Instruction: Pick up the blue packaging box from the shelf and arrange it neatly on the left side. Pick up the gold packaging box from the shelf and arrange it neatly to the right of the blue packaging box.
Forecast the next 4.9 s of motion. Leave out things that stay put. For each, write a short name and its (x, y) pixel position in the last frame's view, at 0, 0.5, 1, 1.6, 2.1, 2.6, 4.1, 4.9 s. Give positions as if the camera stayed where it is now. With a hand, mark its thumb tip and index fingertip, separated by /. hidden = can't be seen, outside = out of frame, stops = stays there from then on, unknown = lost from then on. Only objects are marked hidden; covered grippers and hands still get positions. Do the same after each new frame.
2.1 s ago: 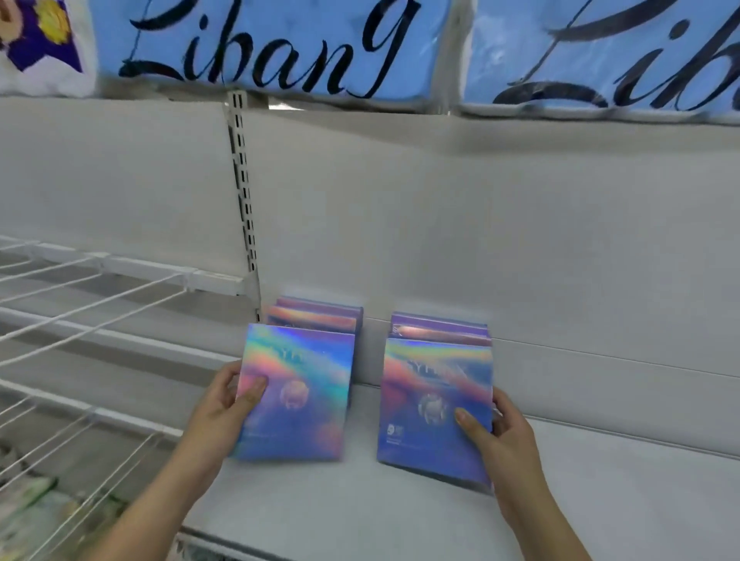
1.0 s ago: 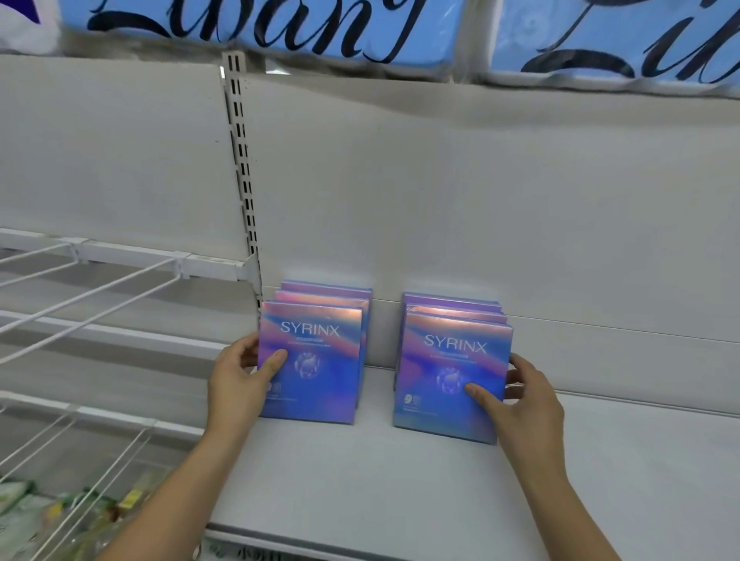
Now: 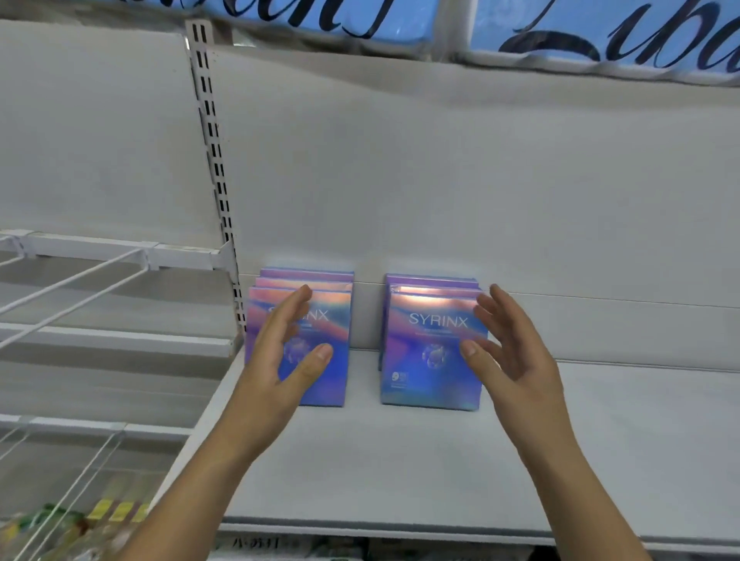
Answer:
left hand: (322, 349)/(307, 290) (593, 426)/(569, 351) outside outside outside outside outside outside
right hand: (467, 345)/(491, 290) (737, 463)/outside outside outside outside outside outside outside

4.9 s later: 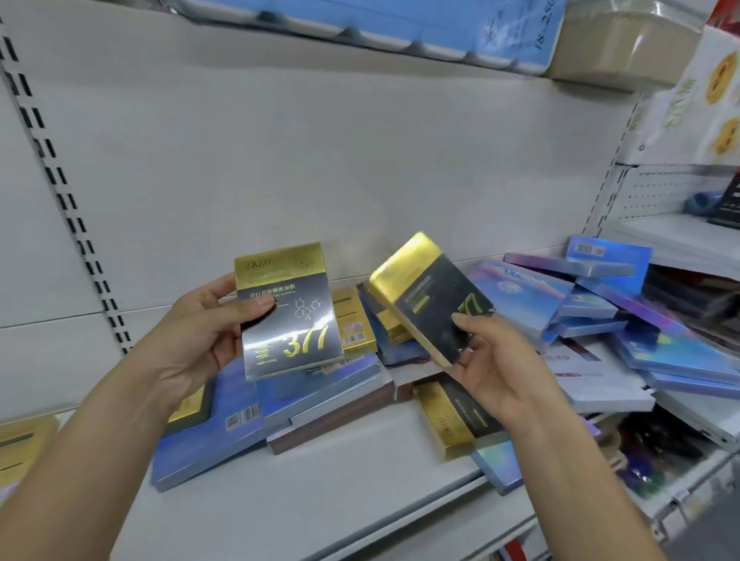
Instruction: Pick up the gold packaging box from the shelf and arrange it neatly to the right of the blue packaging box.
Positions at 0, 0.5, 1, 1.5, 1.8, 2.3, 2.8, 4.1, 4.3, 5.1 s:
gold and black 377 box: (288, 310) (149, 370) outside hidden hidden hidden outside outside outside outside
gold and black 377 box: (430, 298) (349, 319) outside outside outside outside outside outside outside outside
left hand: (271, 315)/(280, 280) (122, 373)/(122, 342) unknown
right hand: (449, 320)/(453, 310) (366, 320)/(366, 319) (1, 490)/(32, 424) outside outside outside outside outside outside outside

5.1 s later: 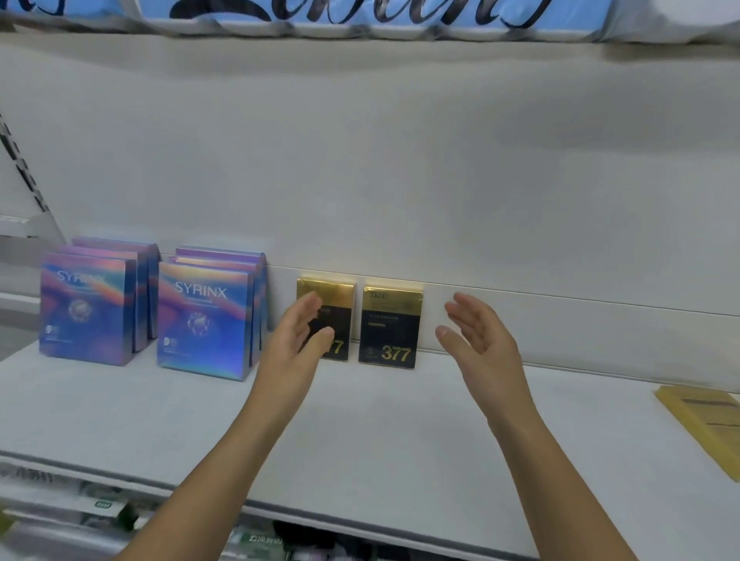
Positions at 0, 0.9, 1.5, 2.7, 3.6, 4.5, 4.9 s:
gold and black 377 box: (708, 425) (708, 425) (708, 425) (726, 408) (664, 385) (696, 473) (572, 451)
gold and black 377 box: outside outside outside outside outside outside (730, 424)
left hand: (329, 324)/(317, 289) outside outside outside (682, 380)/(666, 368) (728, 482)/(703, 446) (576, 457)/(572, 426)
right hand: (441, 327)/(454, 293) outside outside outside outside outside outside

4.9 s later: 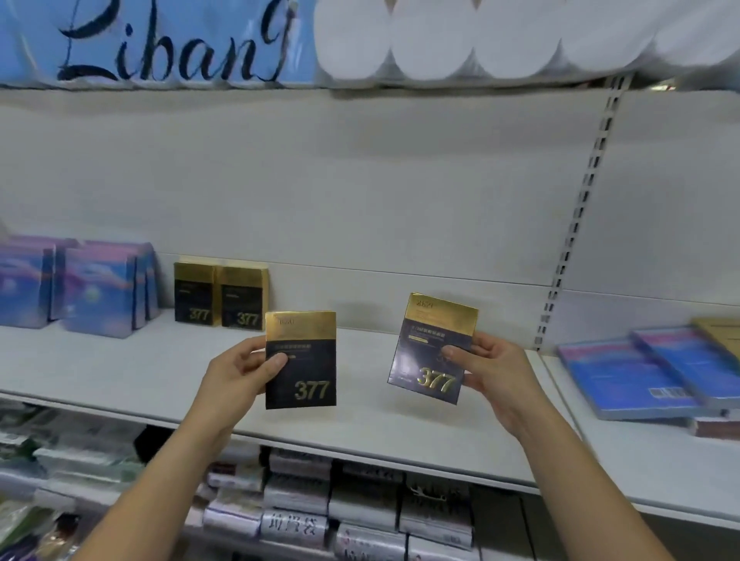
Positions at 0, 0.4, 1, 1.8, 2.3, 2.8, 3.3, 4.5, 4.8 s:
gold and black 377 box: (301, 360) (188, 348) (162, 319) (185, 307) (189, 302) (189, 301) (140, 282) hidden hidden
gold and black 377 box: (432, 347) (295, 338) (245, 312) (237, 305) (236, 304) (232, 303) (188, 287) hidden hidden
left hand: (282, 355)/(284, 336) (166, 341)/(173, 325) (145, 314)/(145, 299) (167, 298)/(166, 284) (173, 294)/(171, 282) (173, 292)/(172, 278) (155, 292)/(153, 263) outside unknown
right hand: (445, 356)/(444, 337) (299, 340)/(307, 326) (251, 307)/(255, 296) (239, 302)/(258, 283) (238, 298)/(260, 281) (234, 298)/(257, 285) (207, 290)/(237, 260) unknown

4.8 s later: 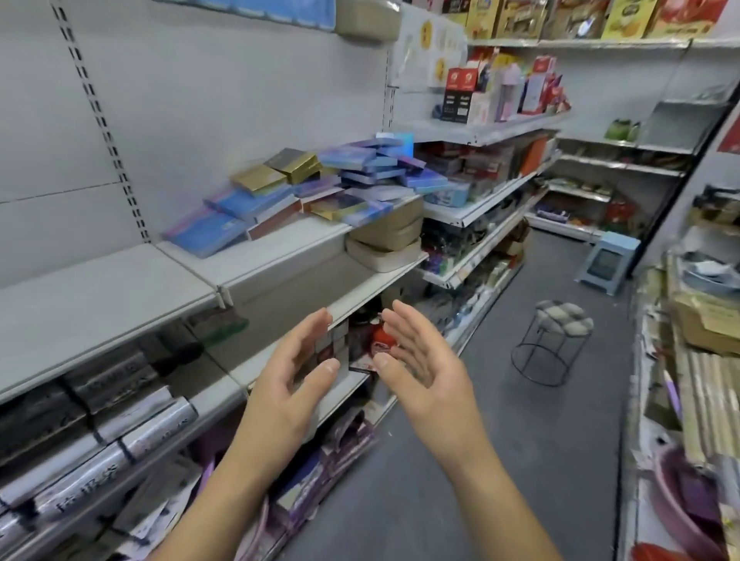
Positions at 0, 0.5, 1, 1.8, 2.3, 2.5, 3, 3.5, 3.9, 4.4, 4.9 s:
gold and black 377 box: (258, 177) (258, 177) (258, 177) (258, 177) (262, 183) (270, 186) (247, 175) (244, 172) (229, 163) (224, 158) (224, 147)
gold and black 377 box: (290, 160) (290, 160) (290, 160) (290, 160) (291, 165) (295, 169) (303, 143) (305, 137) (296, 134) (306, 131) (300, 138)
left hand: (335, 364)/(332, 313) (375, 237)/(366, 217) (383, 192)/(372, 181) (298, 146)/(285, 133) (301, 192)/(275, 161) (297, 192)/(285, 164) (253, 154)/(247, 149) (250, 153)/(234, 140) (234, 149)/(237, 148) (233, 143)/(235, 141) (243, 146)/(243, 138)
right hand: (378, 354)/(393, 302) (398, 239)/(409, 209) (402, 188)/(404, 169) (328, 130)/(321, 113) (308, 177)/(288, 156) (310, 177)/(295, 157) (311, 140)/(313, 127) (315, 123)/(311, 114) (312, 125)/(306, 105) (313, 102)/(308, 105) (314, 112)/(296, 121)

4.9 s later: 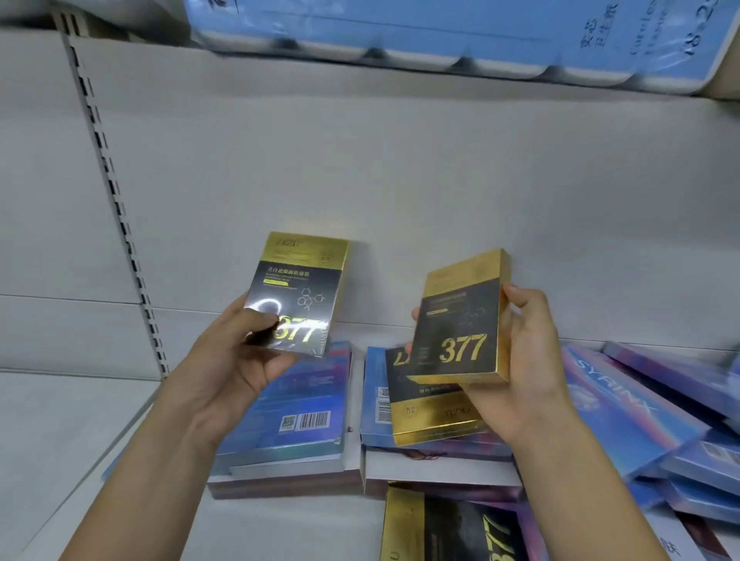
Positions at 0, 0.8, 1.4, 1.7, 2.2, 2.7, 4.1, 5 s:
gold and black 377 box: (296, 294) (201, 353) outside outside outside outside outside outside
gold and black 377 box: (460, 318) (366, 371) outside outside outside outside outside outside
left hand: (280, 317)/(281, 305) (160, 372)/(188, 352) outside unknown
right hand: (500, 286)/(449, 289) (391, 356)/(387, 328) outside outside outside outside outside outside

